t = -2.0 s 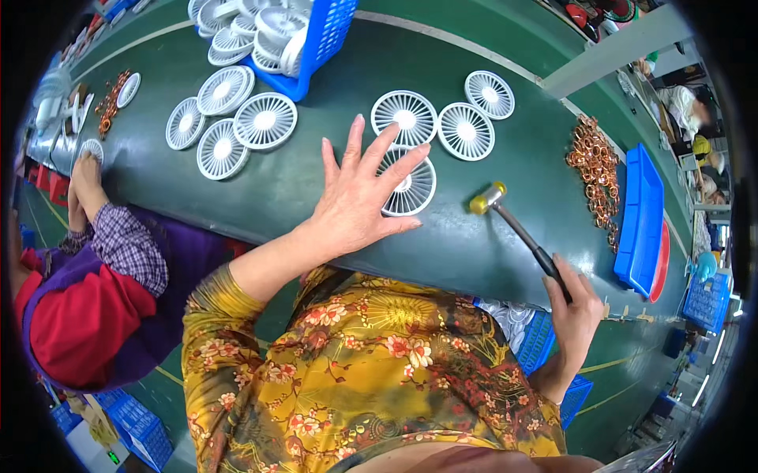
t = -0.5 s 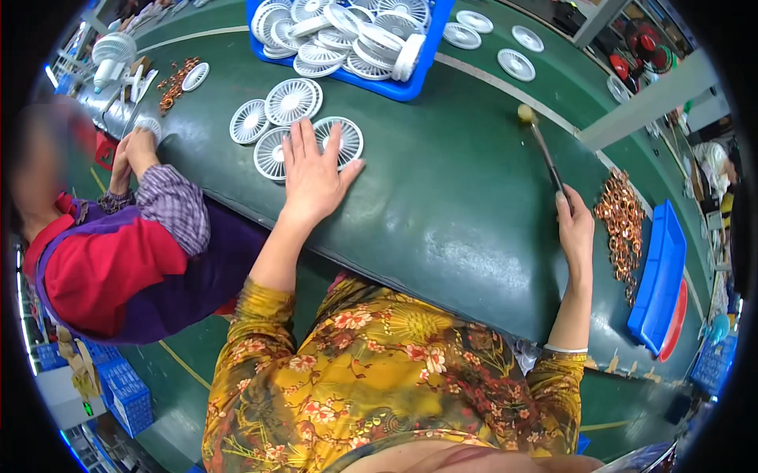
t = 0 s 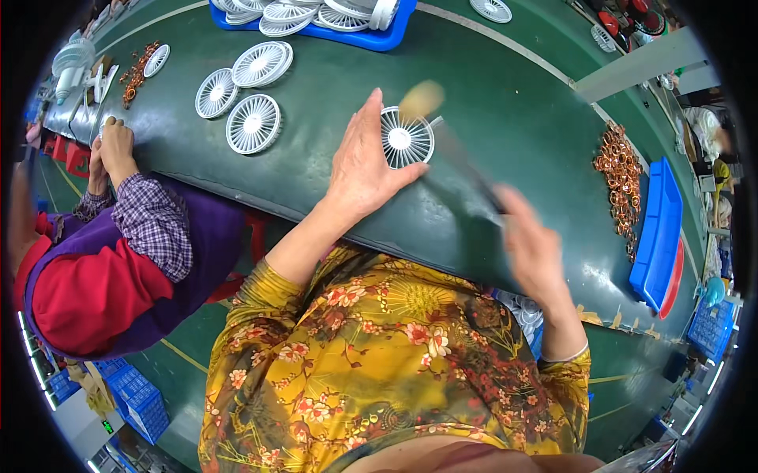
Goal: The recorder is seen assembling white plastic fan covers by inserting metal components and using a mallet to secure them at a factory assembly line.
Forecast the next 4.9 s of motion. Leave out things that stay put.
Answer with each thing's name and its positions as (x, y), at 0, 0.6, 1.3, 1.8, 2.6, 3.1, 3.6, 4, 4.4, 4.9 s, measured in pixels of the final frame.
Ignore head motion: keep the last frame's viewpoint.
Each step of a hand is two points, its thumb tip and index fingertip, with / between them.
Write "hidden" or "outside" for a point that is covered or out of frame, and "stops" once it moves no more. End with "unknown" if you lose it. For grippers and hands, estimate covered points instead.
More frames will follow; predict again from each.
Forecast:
yellow-headed mallet: (462, 160) (449, 174) (393, 192) (453, 162) (372, 167) (406, 143) (403, 147) (395, 84) (395, 128) (500, 148)
white fan cover: (400, 138) (430, 106) (489, 56) stops
white fan cover: (253, 124) (298, 132) (347, 151) (451, 110) (508, 112) stops
white fan cover: (259, 64) (259, 64) (259, 64) (350, 129) (460, 122) stops
white fan cover: (272, 66) (272, 66) (272, 66) (272, 66) (293, 43) (342, 120) (377, 88) (423, 38) stops
white fan cover: (217, 92) (217, 92) (217, 92) (217, 92) (217, 92) (217, 92) (265, 73) (305, 78) (328, 82) (328, 82)
left hand: (421, 168)/(374, 94) (324, 153)/(308, 116) (293, 98)/(247, 61) (361, 159)/(353, 114) (307, 54)/(271, 15) (351, 146)/(314, 71) (290, 90)/(268, 56) (332, 110)/(297, 36) (300, 84)/(278, 48) (385, 137)/(370, 47)
right hand: (508, 222)/(503, 187) (487, 221)/(483, 198) (444, 237)/(435, 211) (482, 206)/(478, 191) (420, 200)/(416, 181) (440, 184)/(439, 165) (441, 177)/(439, 164) (424, 128)/(422, 105) (432, 160)/(430, 150) (529, 197)/(532, 178)

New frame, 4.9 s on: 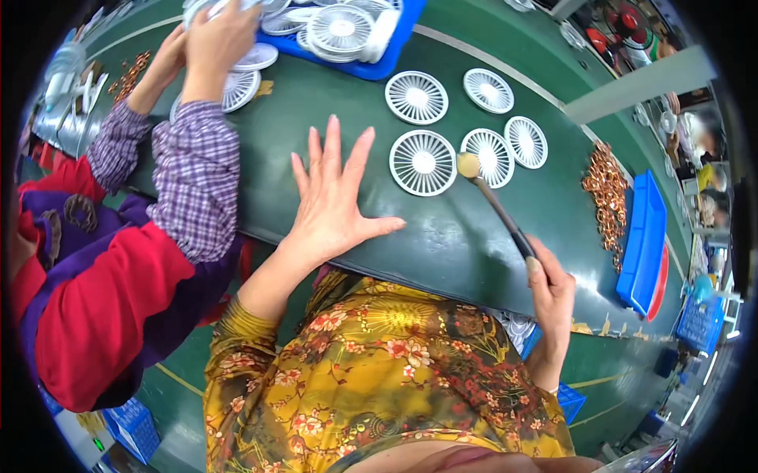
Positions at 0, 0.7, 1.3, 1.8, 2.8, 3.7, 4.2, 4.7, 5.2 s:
yellow-headed mallet: (500, 210) (565, 132) (550, 155) (546, 161) (529, 183) stops
white fan cover: hidden hidden (364, 86) (436, 147) (436, 147) (431, 157) (507, 217) (498, 211) (505, 255)
white fan cover: hidden (231, 153) (231, 153) (239, 170) (252, 176) (257, 158) stops
copper ring: hidden hidden hidden hidden hidden (563, 210) (503, 220) (478, 205) (469, 249)
left hand: (393, 223)/(367, 130) (524, 96)/(523, 71) (378, 106)/(355, 77) (287, 129)/(259, 117) (285, 166)/(248, 146) (435, 165)/(424, 119) (498, 201)/(491, 205) (492, 214)/(489, 193) (508, 258)/(509, 228)
right hand: (529, 261)/(531, 240) (576, 162)/(581, 150) (566, 189)/(571, 178) (562, 199)/(569, 188) (591, 174)/(596, 176) (567, 223)/(570, 219) (519, 240)/(530, 240) (500, 227)/(511, 220) (497, 273)/(511, 251)

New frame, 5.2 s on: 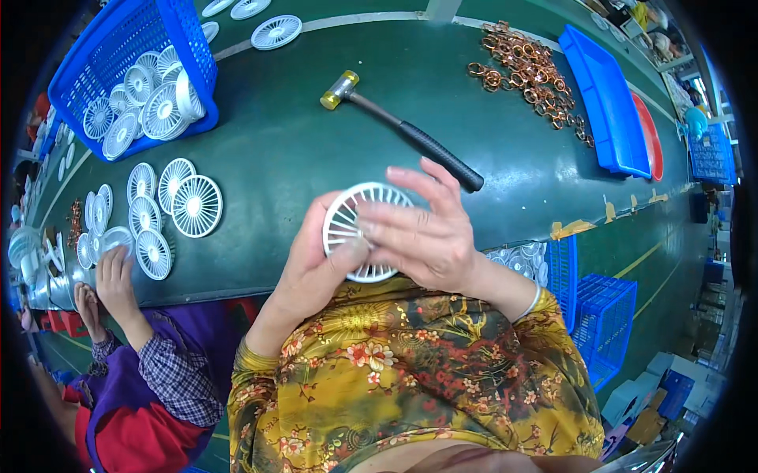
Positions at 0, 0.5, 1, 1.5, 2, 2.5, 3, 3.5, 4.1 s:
white fan cover: (368, 232) (367, 180) (365, 189) stops
white fan cover: (197, 206) (197, 206) (197, 219) (265, 209) (300, 198) (314, 207) (345, 245) (296, 183) (296, 183)
copper ring: (365, 235) (366, 216) (367, 199) stops
copper ring: hidden hidden (433, 103) (368, 196) (318, 206) (322, 209) (310, 196) (298, 183) (298, 183)
copper ring: hidden hidden hidden hidden hidden hidden hidden (495, 82) (436, 133)
left hand: (360, 238)/(358, 195) (380, 218)/(388, 179) (227, 220)/(169, 208) (294, 220)/(230, 188) (264, 197)/(279, 182) (301, 200)/(298, 177) (344, 254)/(333, 205) (297, 202)/(281, 163) (204, 187)/(181, 173)
right hand: (373, 259)/(365, 225) (469, 68)/(481, 69) (435, 123)/(437, 115) (367, 213)/(369, 206) (318, 225)/(322, 216) (326, 230)/(323, 212) (372, 262)/(344, 244) (501, 85)/(507, 88) (439, 147)/(441, 139)

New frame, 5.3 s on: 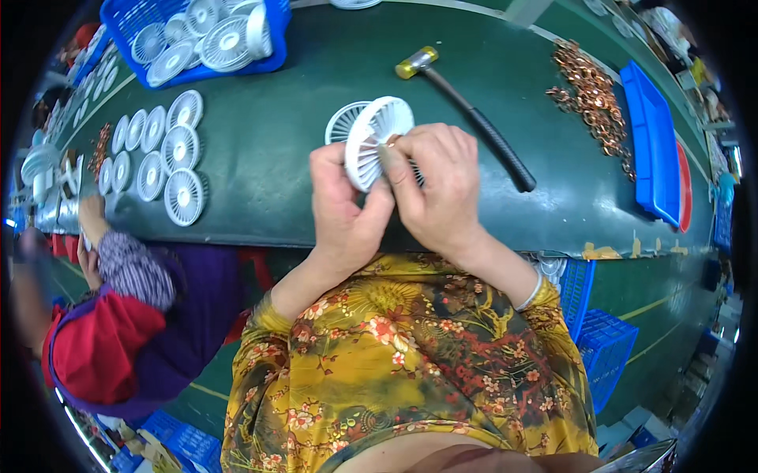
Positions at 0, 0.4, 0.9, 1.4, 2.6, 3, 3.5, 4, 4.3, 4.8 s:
white fan cover: (379, 143) (389, 188) (247, 157) (247, 153) (335, 121) (310, 133) (248, 145) (404, 125) (437, 136) (403, 168)
copper ring: (392, 142) (382, 207) hidden hidden hidden hidden (238, 150) (393, 142) (431, 146) (405, 169)
left hand: (384, 176)/(357, 147) (384, 195)/(371, 138) (260, 155)/(238, 137) (261, 156)/(247, 140) (373, 119)/(348, 84) (374, 142)/(354, 116) (279, 136)/(257, 126) (437, 132)/(422, 105) (463, 150)/(451, 123) (381, 163)/(391, 148)
right hand: (387, 155)/(401, 149) (407, 206)/(393, 173) (538, 92)/(535, 87) (561, 92)/(560, 87) (436, 126)/(422, 98) (533, 96)/(524, 64) (651, 169)/(649, 168) (602, 103)/(596, 84) (480, 140)/(469, 130) (411, 183)/(418, 145)

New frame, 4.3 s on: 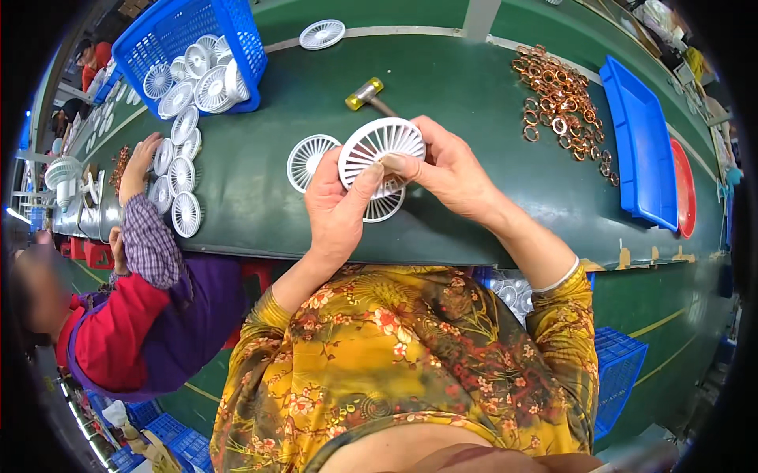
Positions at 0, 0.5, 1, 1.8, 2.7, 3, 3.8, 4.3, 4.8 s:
yellow-headed mallet: (391, 115) (391, 115) (391, 115) (391, 115) (487, 136) (459, 216) (430, 165) (384, 196) (298, 201)
white fan cover: (377, 197) (377, 197) (377, 197) (377, 197) (393, 176) (395, 173) (400, 154) stops
white fan cover: (315, 164) (315, 164) (315, 164) (315, 164) (315, 164) (315, 164) (337, 168) (352, 165) (352, 165)
white fan cover: (381, 157) (360, 187) (368, 213) (357, 205) (252, 173) (252, 173) (252, 173) (253, 173) (286, 184)
copper ring: hidden hidden hidden hidden (393, 176) (395, 173) (399, 153) stops
copper ring: (315, 164) (315, 164) (315, 164) (315, 164) (315, 164) (315, 164) (335, 168) (349, 165) (349, 165)
copper ring: (386, 166) (362, 188) (369, 212) (358, 209) (251, 173) (251, 173) (251, 173) hidden hidden
left hand: (372, 171)/(366, 147) (315, 187)/(328, 173) (312, 197)/(334, 187) (316, 210)/(310, 194) (403, 206)/(387, 129) (409, 200)/(382, 117) (338, 194)/(309, 119) (301, 189)/(249, 128) (294, 210)/(235, 155)
right hand: (388, 160)/(392, 150) (341, 202)/(342, 170) (343, 232)/(332, 201) (331, 204)/(342, 183) (512, 206)/(509, 171) (502, 261)/(498, 229) (467, 229)/(461, 197) (431, 242)/(418, 212) (352, 224)/(342, 200)

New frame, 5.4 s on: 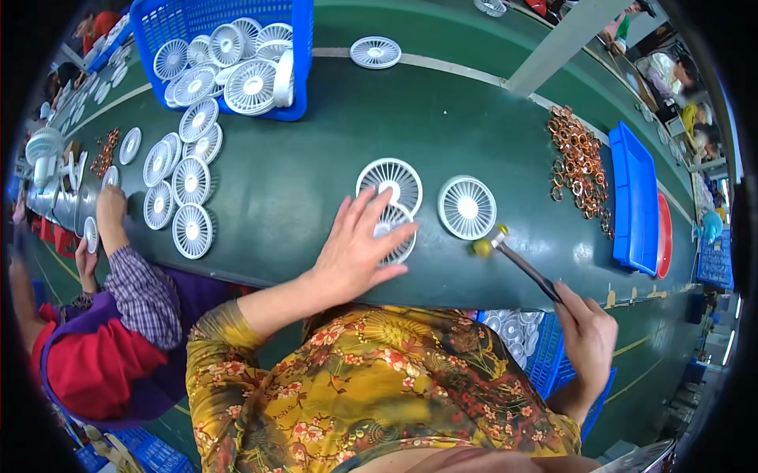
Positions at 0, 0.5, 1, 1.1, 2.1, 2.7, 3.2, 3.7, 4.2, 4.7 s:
yellow-headed mallet: (527, 268) (471, 112) (470, 156) (474, 157) (487, 154) stops
white fan cover: hidden hidden hidden hidden (330, 149) (336, 183) (349, 188) (398, 233) (413, 235) (424, 245)
white fan cover: hidden hidden hidden hidden (327, 164) (342, 191) (331, 192) stops
white fan cover: hidden hidden hidden hidden (323, 177) (278, 188) stops
copper ring: hidden hidden hidden hidden (515, 197) (484, 209) (475, 213) (465, 218) (473, 229) (427, 246)
left hand: (398, 263)/(414, 223) (399, 92)/(402, 59) (303, 97)/(285, 82) (307, 95)/(288, 81) (315, 158)/(311, 153) (357, 203)/(335, 158) (362, 208)/(355, 163) (397, 245)/(391, 232) (403, 232)/(401, 224) (419, 244)/(413, 219)
right hand: (563, 302)/(563, 280) (491, 138)/(491, 119) (499, 196)/(498, 169) (501, 195)/(500, 168) (519, 191)/(520, 196) (480, 213)/(487, 207) (557, 186)/(561, 189) (471, 224)/(476, 224) (469, 243)/(474, 238) (430, 260)/(434, 256)

